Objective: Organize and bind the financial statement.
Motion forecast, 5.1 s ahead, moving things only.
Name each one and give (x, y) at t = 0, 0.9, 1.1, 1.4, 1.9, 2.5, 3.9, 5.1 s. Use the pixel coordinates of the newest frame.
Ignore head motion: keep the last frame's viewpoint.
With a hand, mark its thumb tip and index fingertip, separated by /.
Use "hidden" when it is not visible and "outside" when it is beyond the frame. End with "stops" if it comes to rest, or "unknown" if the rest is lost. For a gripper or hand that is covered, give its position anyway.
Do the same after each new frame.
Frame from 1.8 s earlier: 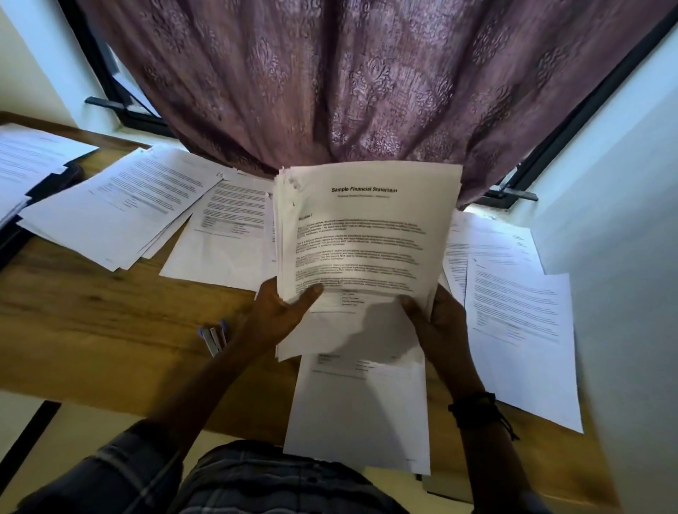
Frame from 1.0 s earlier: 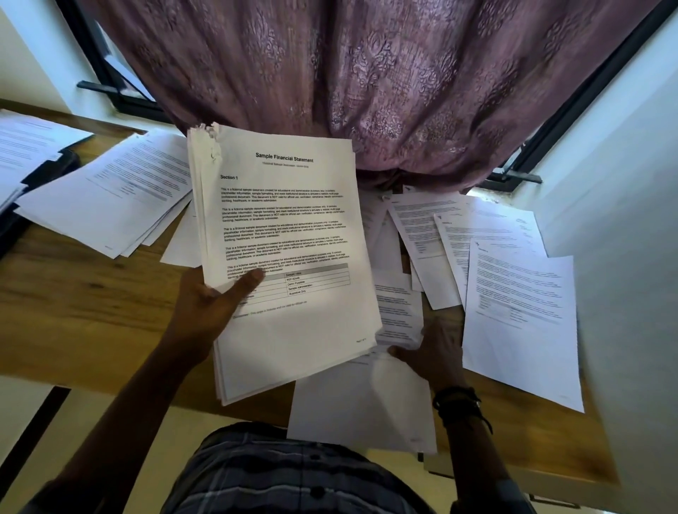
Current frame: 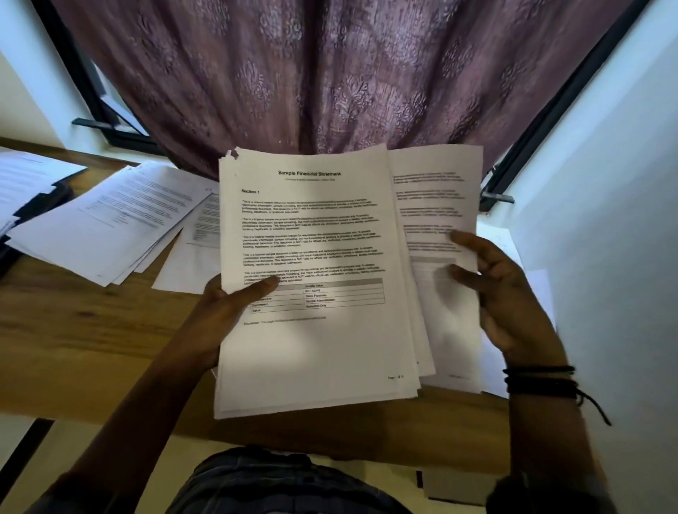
financial statement paper stack: (316, 281) (336, 305) (300, 267) (307, 265) (339, 285) (336, 286) (322, 319) (323, 325)
small metal stapler: (205, 348) (205, 348) (205, 348) (205, 348) (205, 348) (205, 348) hidden (189, 316)
left hand: (277, 282)/(279, 262) (301, 301)/(297, 276) (276, 277)/(264, 256) (295, 277)/(276, 265) (242, 266)/(245, 248) (250, 284)/(249, 291) (256, 358)/(240, 338) (257, 380)/(255, 372)
right hand: (447, 270)/(446, 238) (385, 288)/(376, 265) (433, 280)/(403, 279) (363, 318)/(378, 296) (399, 319)/(414, 300) (395, 336)/(409, 317) (399, 339)/(405, 342) (201, 315)/(219, 325)

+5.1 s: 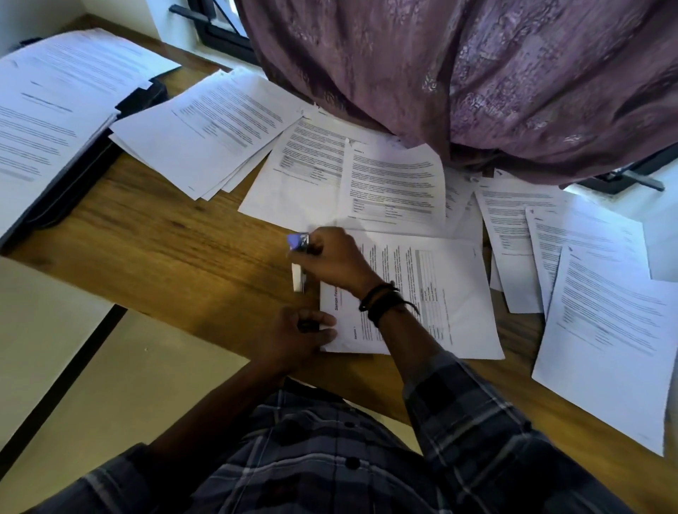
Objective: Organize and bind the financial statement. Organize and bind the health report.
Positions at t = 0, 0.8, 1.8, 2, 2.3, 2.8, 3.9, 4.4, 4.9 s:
financial statement paper stack: (413, 291) (403, 286) (409, 280) (412, 278) (408, 274) (423, 271) hidden hidden outside
small metal stapler: (299, 260) (357, 375) (364, 363) (367, 365) (373, 371) (382, 373) (476, 387) hidden hidden
left hand: (335, 329)/(333, 321) (351, 340)/(343, 322) (356, 318)/(351, 316) (357, 317)/(353, 317) (377, 327)/(368, 325) (363, 315)/(363, 317) (321, 116)/(329, 121) (83, 81)/(97, 83) outside
right hand: (290, 253)/(305, 266) (364, 341)/(337, 363) (362, 331)/(351, 335) (363, 333)/(355, 335) (360, 338)/(352, 335) (364, 345)/(355, 367) (397, 242)/(410, 192) (264, 182)/(259, 145) (65, 176)/(76, 156)

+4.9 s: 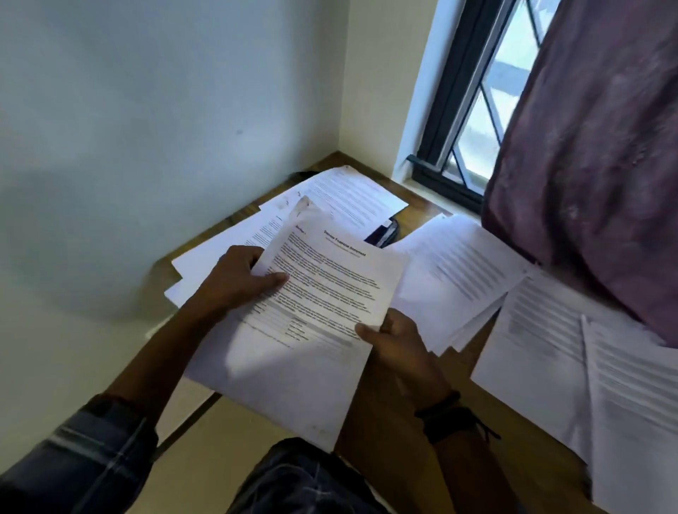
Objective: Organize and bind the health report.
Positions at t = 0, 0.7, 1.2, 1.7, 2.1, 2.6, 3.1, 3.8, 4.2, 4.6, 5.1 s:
financial statement paper stack: (302, 313) (276, 298) (279, 293) (273, 280) (283, 287) stops
health report paper stack: (344, 199) (344, 199) (344, 199) (336, 195) (345, 87) (370, 274) (357, 304) (342, 293) (342, 299) (416, 316) (474, 384)
printed sheet: (458, 276) (458, 276) (458, 276) (458, 276) (458, 276) (458, 276) (458, 276) (432, 305) (446, 311) (521, 325) hidden
left hand: (289, 274)/(278, 269) (275, 240)/(258, 224) (279, 217)/(267, 224) (286, 172)/(285, 177) (292, 98)/(294, 100) (314, 218)/(322, 211) (328, 273)/(331, 262) (309, 261)/(306, 256) (313, 267)/(314, 261) (368, 273)/(377, 259) (439, 339)/(447, 336)
right hand: (352, 325)/(355, 302) (313, 309)/(337, 296) (323, 301)/(334, 295) (315, 289)/(327, 285) (337, 270)/(366, 268) (418, 290)/(407, 285) (427, 326)/(431, 315) (426, 328)/(457, 314) (454, 330)/(470, 304) (508, 353)/(515, 316) (591, 402)/(569, 363)

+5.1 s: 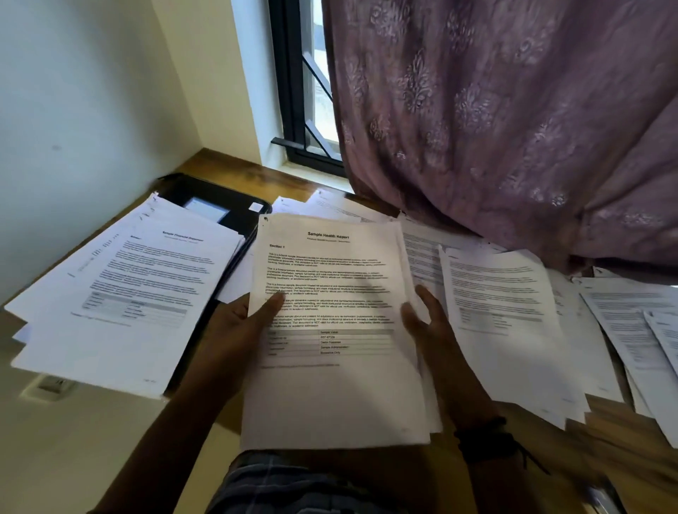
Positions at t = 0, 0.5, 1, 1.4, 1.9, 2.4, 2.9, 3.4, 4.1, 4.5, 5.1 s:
health report paper stack: (334, 329) (348, 336) (320, 332) (298, 319) (308, 310) (403, 337) (425, 327) (428, 338) (483, 325) (507, 324) (526, 339)
printed sheet: (426, 265) (426, 265) (397, 280) (389, 308) (408, 300) hidden hidden hidden hidden hidden hidden
left hand: (282, 298)/(293, 293) (300, 319)/(302, 307) (269, 320)/(265, 303) (255, 309)/(252, 294) (266, 294)/(269, 279) (362, 316)/(360, 301) (387, 320)/(381, 294) (384, 327)/(379, 304) (441, 308)/(434, 287) (466, 318)/(456, 292) (482, 335)/(482, 311)
right hand: (398, 310)/(401, 285) (445, 335)/(450, 315) (385, 375)/(381, 345) (388, 344)/(431, 319) (410, 334)/(417, 313) (457, 342)/(447, 326) (512, 357)/(560, 334) (519, 359)/(525, 335) (574, 350)/(549, 334) (542, 380)/(545, 351) (611, 375)/(612, 355)

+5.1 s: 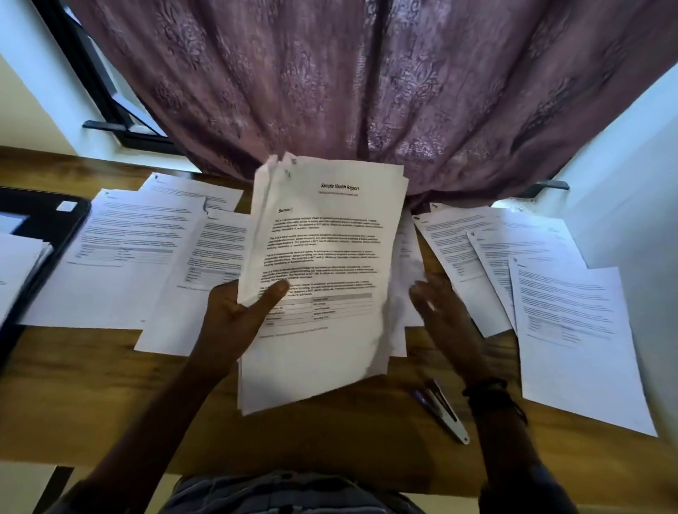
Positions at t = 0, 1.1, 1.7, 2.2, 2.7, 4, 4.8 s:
health report paper stack: (323, 281) (312, 307) (298, 313) (303, 314) (296, 232) (314, 305) (324, 315)
printed sheet: (461, 265) (410, 297) (399, 272) (378, 250) hidden hidden hidden
printed sheet: (577, 339) (577, 339) (577, 339) (577, 339) (577, 339) (577, 339) (462, 326)
left hand: (283, 288)/(284, 264) (271, 304)/(268, 289) (252, 310)/(254, 298) (255, 312)/(256, 301) (242, 282)/(236, 255) (278, 308)/(279, 289) (289, 313)/(289, 296)
right hand: (413, 293)/(422, 276) (408, 314)/(447, 284) (410, 296)/(420, 271) (386, 315)/(380, 300) (364, 296)/(369, 266) (455, 334)/(485, 318) (478, 326)/(514, 301)

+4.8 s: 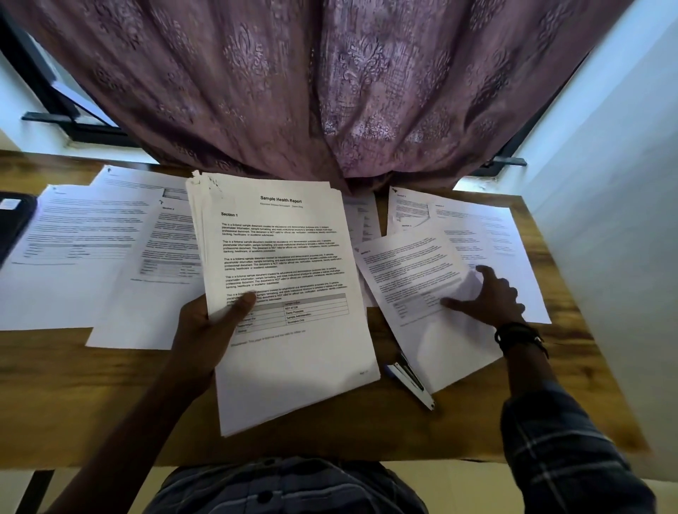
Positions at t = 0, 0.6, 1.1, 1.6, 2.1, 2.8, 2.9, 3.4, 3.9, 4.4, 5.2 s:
small metal stapler: (411, 384) (411, 384) (411, 384) (411, 384) (411, 384) (411, 384) (411, 384) (411, 384) (411, 384) (411, 384) (236, 396)
health report paper stack: (286, 297) (298, 283) (296, 292) (277, 264) (220, 234) (268, 244) (266, 240) (279, 285) (283, 303) (282, 300) (281, 297)
printed sheet: (429, 302) (418, 226) hidden hidden hidden hidden hidden hidden hidden hidden hidden
left hand: (249, 296)/(249, 280) (240, 280)/(247, 263) (242, 284)/(242, 263) (229, 272)/(228, 248) (175, 254)/(171, 240) (154, 273)/(154, 259) (153, 279)/(143, 266) (176, 299)/(174, 296) (203, 327)/(203, 321) (217, 359)/(199, 338) (227, 361)/(224, 344)
right hand: (442, 300)/(475, 274) (429, 253)/(425, 231) (366, 266)/(347, 268) (326, 285)/(338, 252) (303, 300)/(325, 294) (347, 277)/(358, 246) (351, 279)/(366, 249) (350, 301)/(360, 285) (356, 324)/(362, 309) (371, 350)/(400, 336) (238, 356)/(226, 385)

